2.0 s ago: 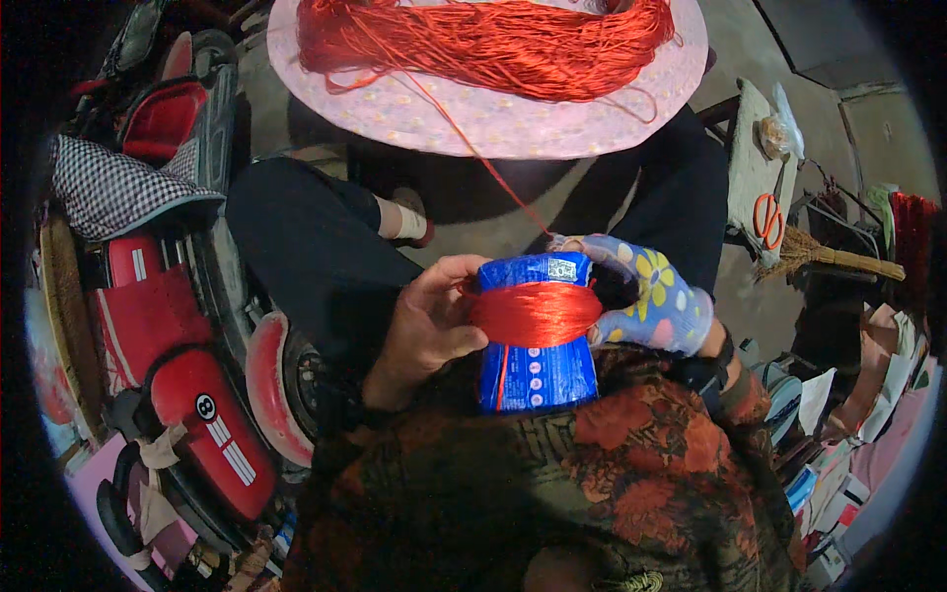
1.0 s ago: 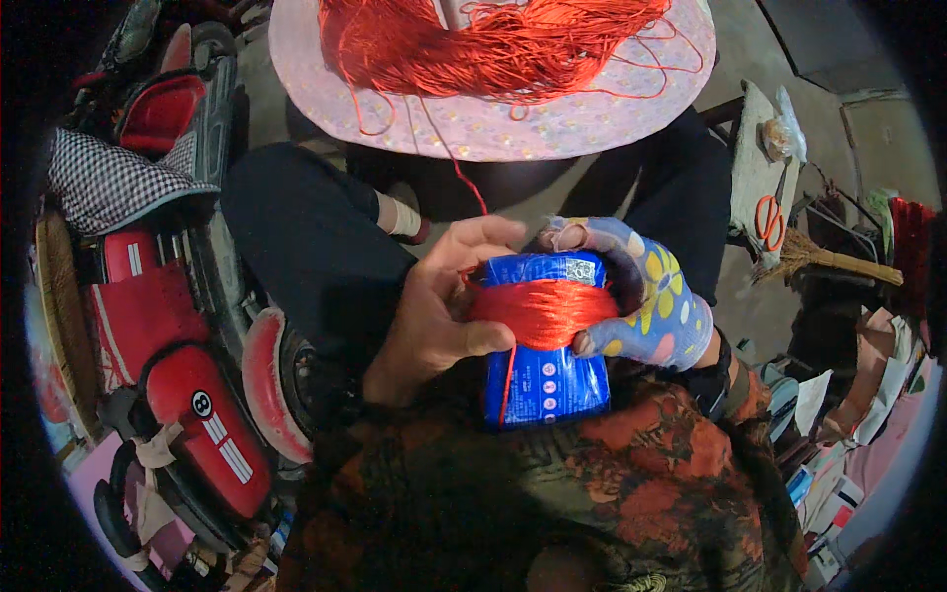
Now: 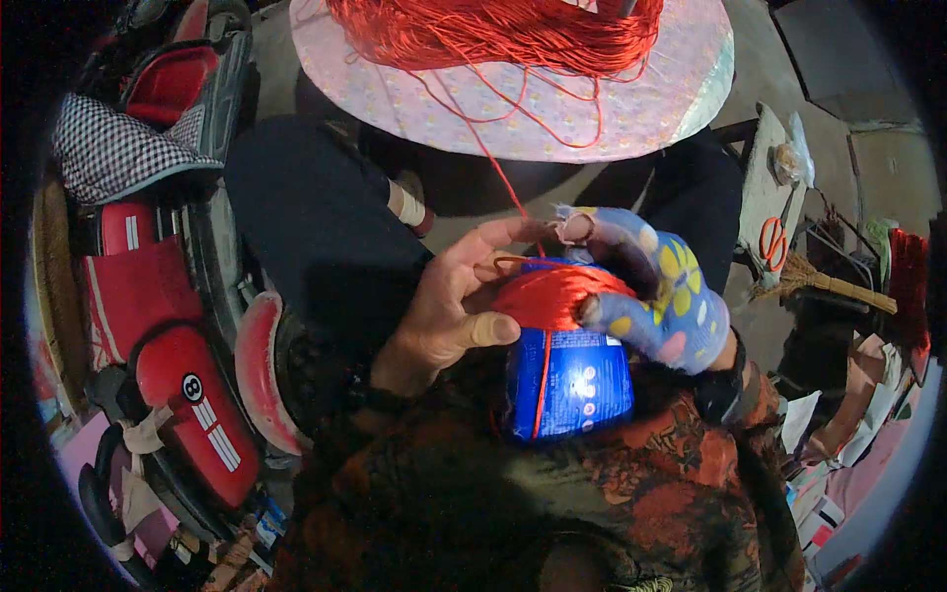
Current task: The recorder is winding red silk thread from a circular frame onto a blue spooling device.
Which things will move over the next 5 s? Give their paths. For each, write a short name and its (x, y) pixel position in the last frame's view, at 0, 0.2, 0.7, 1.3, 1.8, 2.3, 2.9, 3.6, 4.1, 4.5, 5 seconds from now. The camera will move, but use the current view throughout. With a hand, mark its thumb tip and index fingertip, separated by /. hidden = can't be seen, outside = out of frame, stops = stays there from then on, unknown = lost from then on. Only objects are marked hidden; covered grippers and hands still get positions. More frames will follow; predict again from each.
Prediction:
blue spooling block: (567, 358) (561, 360) (552, 358) (561, 371) (562, 372) (570, 384) (568, 367) (541, 275) (410, 343) (390, 363) (402, 366)
wound bundle of red thread: (559, 297) (551, 298) (558, 311) (566, 321) (570, 311) (573, 296) (563, 260) (620, 170) (695, 163) (731, 139) (705, 145)
loose strand of red thread: (497, 172) (483, 166) (481, 170) (486, 170) (492, 166) (491, 163) (484, 163) (477, 131) (493, 147) (634, 86) (524, 98)
left hand: (529, 336)/(542, 223) (509, 339)/(514, 240) (499, 362)/(512, 268) (504, 359)/(534, 254) (516, 366)/(537, 245) (512, 348)/(550, 265) (521, 292)/(544, 219) (558, 283)/(547, 196) (404, 365)/(443, 267) (384, 353)/(404, 299) (546, 266)/(549, 212)
right hand: (583, 323)/(573, 228) (594, 341)/(565, 232) (602, 357)/(591, 260) (619, 371)/(594, 228) (633, 363)/(594, 231) (654, 332)/(573, 246) (600, 291)/(566, 199) (654, 172)/(631, 125) (741, 152)/(717, 115) (730, 130)/(750, 99) (705, 162)/(710, 106)

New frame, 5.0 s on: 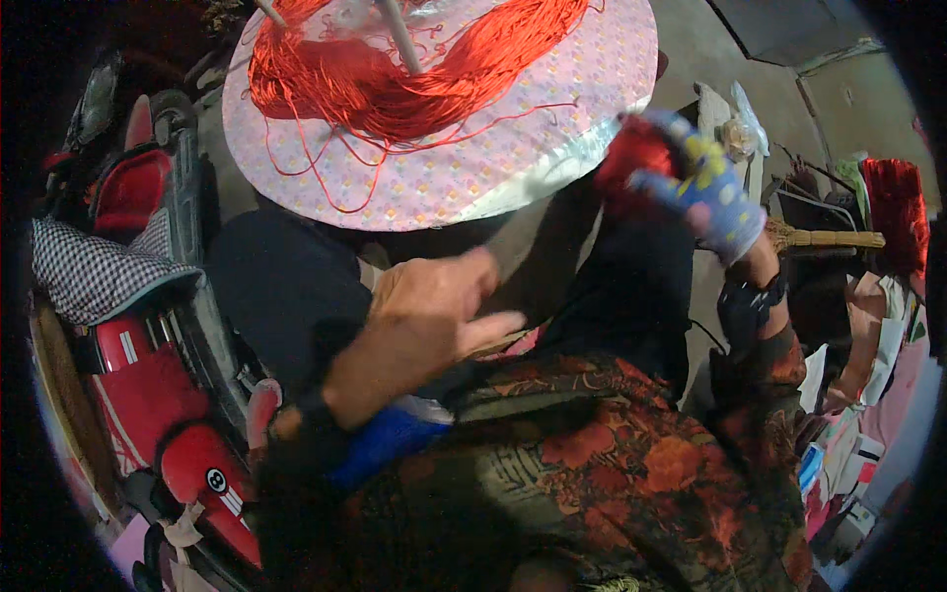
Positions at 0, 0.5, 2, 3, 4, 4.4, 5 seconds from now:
wound bundle of red thread: (636, 166) (541, 288) (497, 262) (469, 251) (468, 250) (473, 252) (442, 250)
left hand: (496, 333)/(488, 280) (536, 297)/(529, 194) (544, 281)/(515, 167) (516, 269)/(498, 263) (509, 264)/(492, 263) (513, 262)/(495, 264) (488, 259)/(472, 257)
right hand: (640, 184)/(634, 122) (546, 311)/(540, 213) (495, 273)/(495, 231) outside outside outside outside

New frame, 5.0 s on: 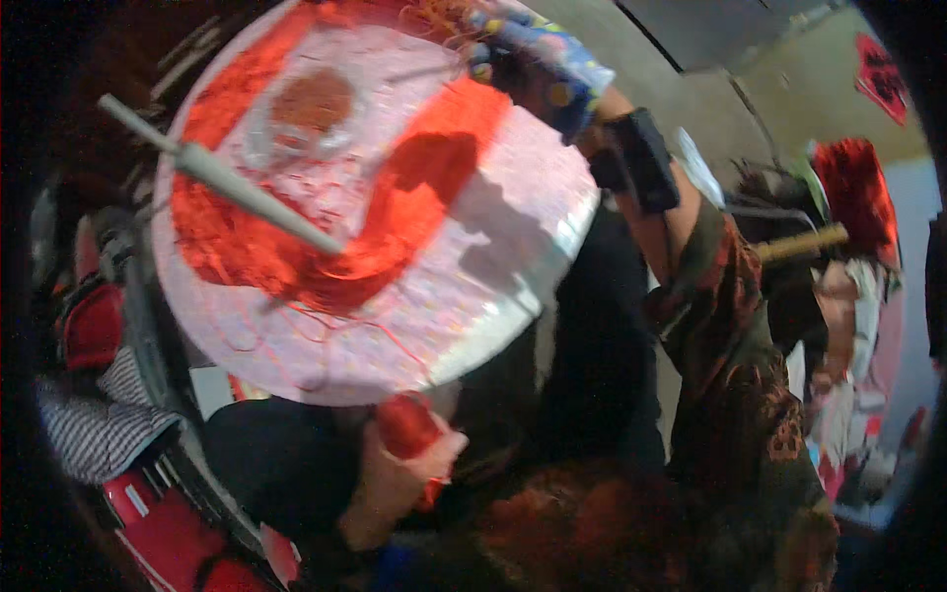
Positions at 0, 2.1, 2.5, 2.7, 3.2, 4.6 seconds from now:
wound bundle of red thread: (411, 435) (456, 426) (459, 432) (459, 426) (439, 443) (444, 450)
small bunch of rubber bands: (450, 21) (690, 251) stops
single rubber band: hidden hidden (699, 264) (631, 341) (498, 437) (488, 470)
left hand: (456, 436)/(440, 435) (491, 431)/(479, 429) (497, 433)/(487, 434) (503, 425)/(491, 420) (481, 431)/(475, 427) (475, 436)/(463, 438)
right hand: (483, 17)/(467, 24) (727, 242)/(719, 232) (729, 251)/(713, 244) (664, 320)/(636, 322) (522, 442)/(503, 425) (522, 502)/(518, 488)

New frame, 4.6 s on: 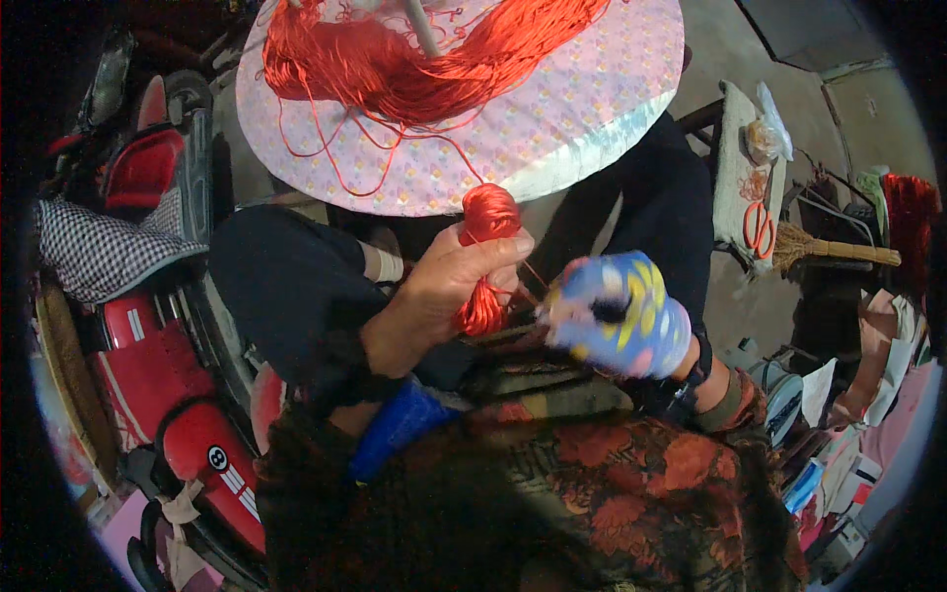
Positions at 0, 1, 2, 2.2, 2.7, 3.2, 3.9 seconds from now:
wound bundle of red thread: (488, 252) (497, 250) (514, 236) (489, 234) (491, 240) (522, 286) (520, 240)
single rubber band: (530, 281) (531, 256) (519, 234) (516, 229) (535, 205) (542, 214) (550, 226)
left hand: (526, 239)/(511, 245) (536, 261)/(530, 256) (520, 263)/(518, 251) (525, 234)/(524, 227) (506, 206)/(514, 225) (541, 301)/(520, 281) (520, 262)/(519, 237)
right hand: (558, 329)/(558, 310) (552, 283)/(551, 268) (554, 286)/(531, 259) (557, 264)/(549, 241) (576, 217)/(560, 188) (561, 272)/(542, 251) (571, 282)/(577, 185)

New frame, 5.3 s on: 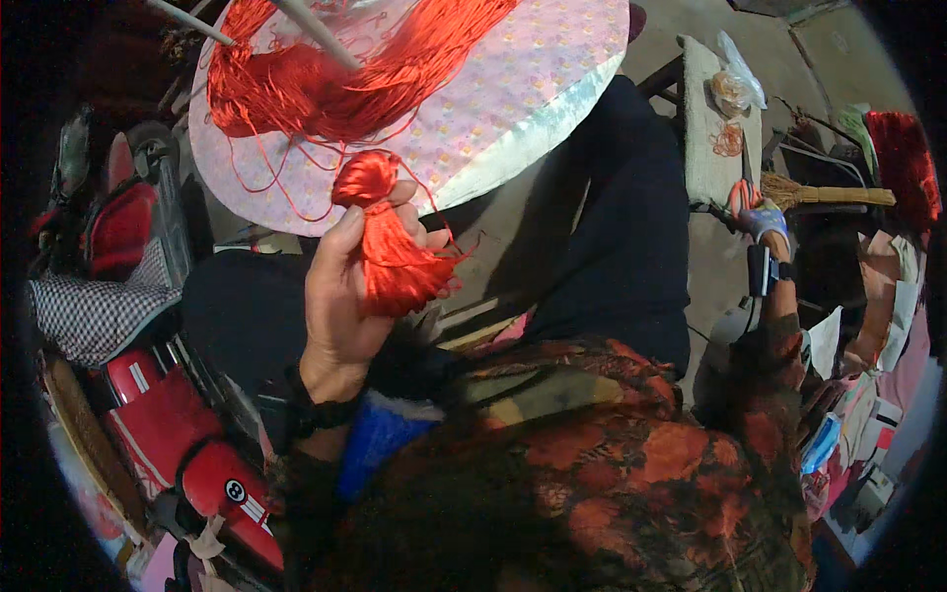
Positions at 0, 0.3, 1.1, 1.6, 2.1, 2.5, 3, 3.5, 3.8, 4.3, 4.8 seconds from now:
wound bundle of red thread: (388, 237) (329, 269) (259, 324) (290, 293) (296, 297) (302, 302) (333, 294) (364, 274) (394, 293) (401, 294) (383, 292)
orange-handled scissors: (746, 186) (755, 211) (493, 293) (483, 229) (475, 268) (470, 278) (484, 284) (519, 267) (531, 280) (544, 286) (722, 172)
loose strand of red thread: (420, 184) (420, 194) (371, 204) (367, 199) (371, 168) (372, 172) (388, 244) (425, 226) (400, 217) (397, 216) (429, 241)
left hand: (348, 208)/(404, 189) (313, 250)/(334, 236) (226, 351)/(245, 321) (277, 291)/(301, 275) (280, 293)/(306, 279) (287, 308)/(309, 290) (326, 292)/(353, 249) (385, 293)/(384, 285) (425, 309)/(412, 304) (439, 305)/(428, 304) (409, 299)/(409, 289)
right hand: (739, 216)/(750, 215) (747, 229)/(753, 214) (505, 306)/(486, 338) (512, 225)/(470, 286) (495, 283)/(467, 308) (491, 285)/(458, 316) (521, 281)/(476, 341) (571, 251)/(569, 337) (566, 265)/(555, 351) (577, 272)/(555, 336) (718, 170)/(729, 179)

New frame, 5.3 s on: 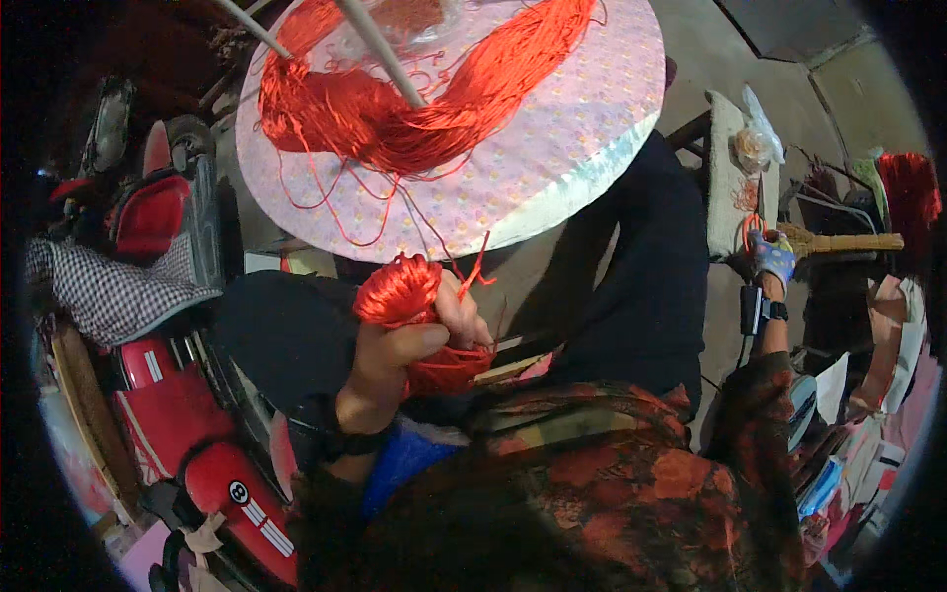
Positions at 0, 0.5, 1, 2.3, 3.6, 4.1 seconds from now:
wound bundle of red thread: (417, 317) (412, 339) (397, 339) hidden hidden hidden
loose strand of red thread: (441, 244) (426, 256) (445, 301) (431, 281) (446, 318) (443, 319)
left hand: (439, 339)/(449, 324) (421, 359)/(433, 346) (399, 343)/(414, 347) (147, 456)/(134, 414) (431, 285)/(423, 275) (403, 326)/(406, 298)
right hand: (756, 230)/(769, 236) (501, 315)/(464, 233) (477, 291)/(472, 281) (488, 303)/(488, 303) (476, 364)/(468, 335) (490, 332)/(466, 322)

